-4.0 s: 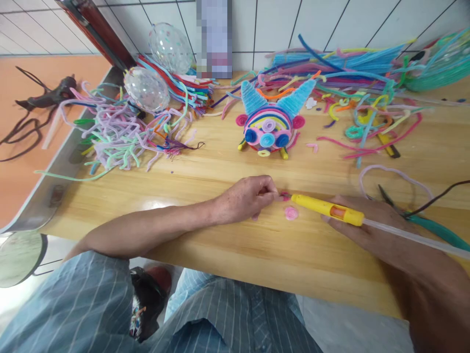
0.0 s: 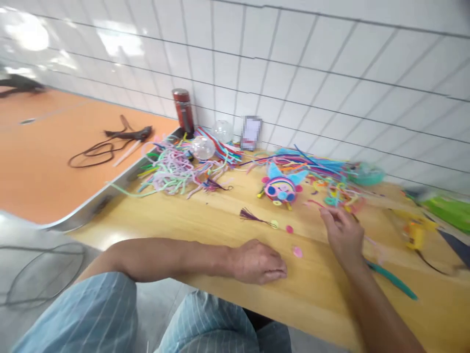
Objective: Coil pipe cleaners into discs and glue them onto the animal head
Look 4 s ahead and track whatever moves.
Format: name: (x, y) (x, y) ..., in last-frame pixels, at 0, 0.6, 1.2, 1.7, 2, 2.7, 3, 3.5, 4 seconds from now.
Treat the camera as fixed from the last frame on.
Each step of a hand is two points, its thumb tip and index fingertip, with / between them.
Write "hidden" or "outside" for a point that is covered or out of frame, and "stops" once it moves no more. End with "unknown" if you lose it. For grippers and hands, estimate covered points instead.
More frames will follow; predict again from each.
dark purple tassel: (248, 215) (248, 215) (264, 222) (266, 236) (269, 247) (268, 244) (264, 247) (262, 251) (264, 252)
left hand: (285, 279)/(282, 277) (279, 274)/(274, 272) (265, 226)/(267, 222) (276, 224)/(269, 229) (280, 234)/(270, 238) (282, 239)/(278, 231) (282, 235)/(275, 234) (279, 231)/(272, 236) (279, 235)/(278, 233)
right hand: (326, 213)/(324, 216) (314, 225)/(311, 227) (304, 222)/(302, 226) (304, 228)/(300, 231) (278, 236)/(274, 226) (279, 235)/(276, 239) (274, 235)/(273, 239) (273, 236)/(272, 242) (277, 234)/(276, 241)

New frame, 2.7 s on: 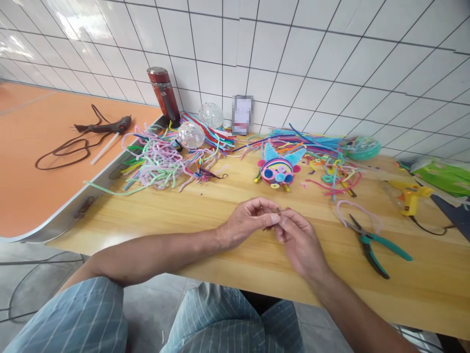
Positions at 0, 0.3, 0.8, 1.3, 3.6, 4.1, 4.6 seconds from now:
yellow hot glue gun: (411, 196) (411, 196) (411, 196) (411, 196) (413, 194) (372, 204) (325, 215)
left hand: (283, 219)/(278, 212) (282, 215)/(275, 216) (280, 212)/(272, 217) (280, 215)/(278, 214) (278, 204)/(269, 212) (273, 204)/(266, 206) (271, 201)/(270, 206)
right hand: (279, 216)/(277, 221) (274, 216)/(273, 221) (273, 217)/(273, 224) (277, 216)/(277, 222) (397, 175)/(400, 190) unknown

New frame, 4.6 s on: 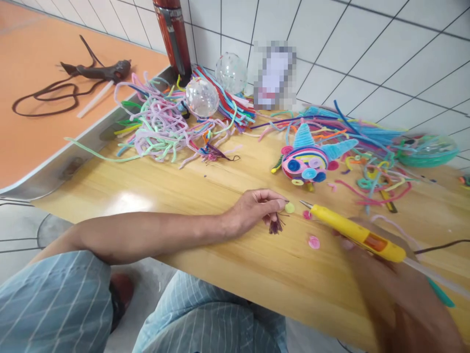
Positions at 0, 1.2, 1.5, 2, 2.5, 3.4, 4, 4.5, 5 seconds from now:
yellow hot glue gun: (356, 232) (337, 238) stops
right hand: (342, 232)/(341, 230) (331, 241)/(322, 239) (331, 241)/(323, 236) (329, 243)/(324, 237) (329, 240)/(323, 239) (331, 240)/(324, 238) (330, 239)/(326, 240) stops

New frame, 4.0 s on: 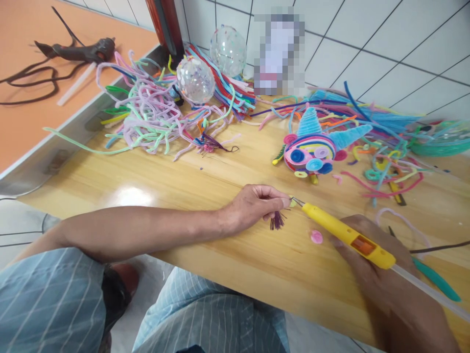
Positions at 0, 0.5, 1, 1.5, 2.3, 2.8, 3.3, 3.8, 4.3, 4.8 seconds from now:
yellow hot glue gun: (348, 236) (349, 236) (349, 236) (350, 236) (355, 234) outside outside outside stops
dark purple tassel: (277, 220) (277, 220) (277, 220) (277, 220) (277, 220) (279, 221) (281, 223) (275, 223) (300, 211) (299, 230)
left hand: (293, 201)/(290, 207) (293, 202)/(291, 208) (293, 202)/(291, 208) (293, 201)/(290, 208) (294, 201)/(289, 209) (298, 205)/(290, 209) (297, 207)/(288, 208) (314, 212)/(294, 212) (315, 221)/(307, 216) (316, 224)/(308, 213)
right hand: (336, 235)/(331, 236) (334, 235)/(331, 236) (335, 235)/(333, 237) (335, 235)/(333, 237) (340, 235)/(339, 234) outside outside/(468, 244) (391, 252)/(388, 246) (298, 217)/(309, 211) (297, 220)/(308, 213)

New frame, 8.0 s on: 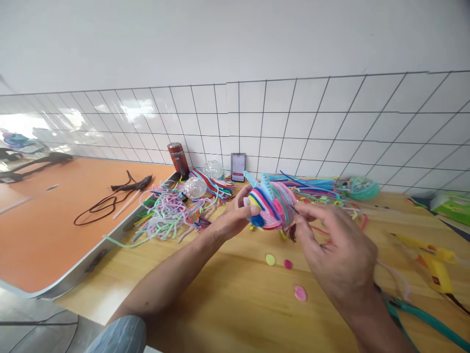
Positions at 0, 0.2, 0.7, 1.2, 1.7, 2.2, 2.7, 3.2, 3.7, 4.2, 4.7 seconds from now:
dark purple tassel: (292, 232) hidden hidden hidden hidden hidden (292, 259) (289, 256) (284, 254) stops
left hand: (262, 209)/(262, 188) (262, 212)/(263, 188) (259, 218)/(263, 188) (259, 217)/(263, 189) (260, 217)/(263, 185) (259, 217)/(265, 184) (259, 217)/(265, 186) (259, 218)/(265, 186) (262, 217)/(265, 185) stops
right hand: (302, 216)/(292, 209) (303, 223)/(292, 214) (300, 224)/(291, 222) (294, 225)/(288, 223) (294, 226)/(287, 222) (296, 226)/(287, 223) (295, 226)/(285, 223) (293, 230)/(284, 223) (290, 229)/(286, 222) (290, 229)/(288, 219) (289, 228)/(286, 223)

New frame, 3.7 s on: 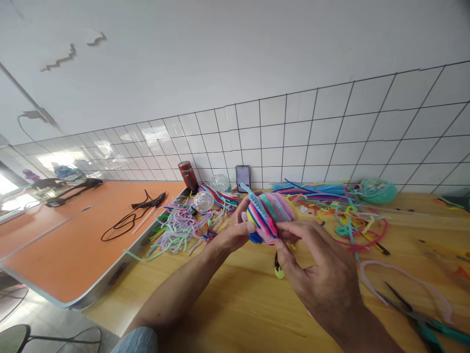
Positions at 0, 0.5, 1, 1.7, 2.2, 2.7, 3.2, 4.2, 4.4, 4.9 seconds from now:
right hand: (283, 236)/(278, 229) (283, 235)/(279, 226) (282, 235)/(278, 230) (282, 235)/(281, 228) (310, 219)/(304, 228) (275, 236)/(285, 224) (276, 232)/(283, 227) (275, 231)/(284, 225) (273, 234)/(284, 225) (301, 231)/(296, 238)

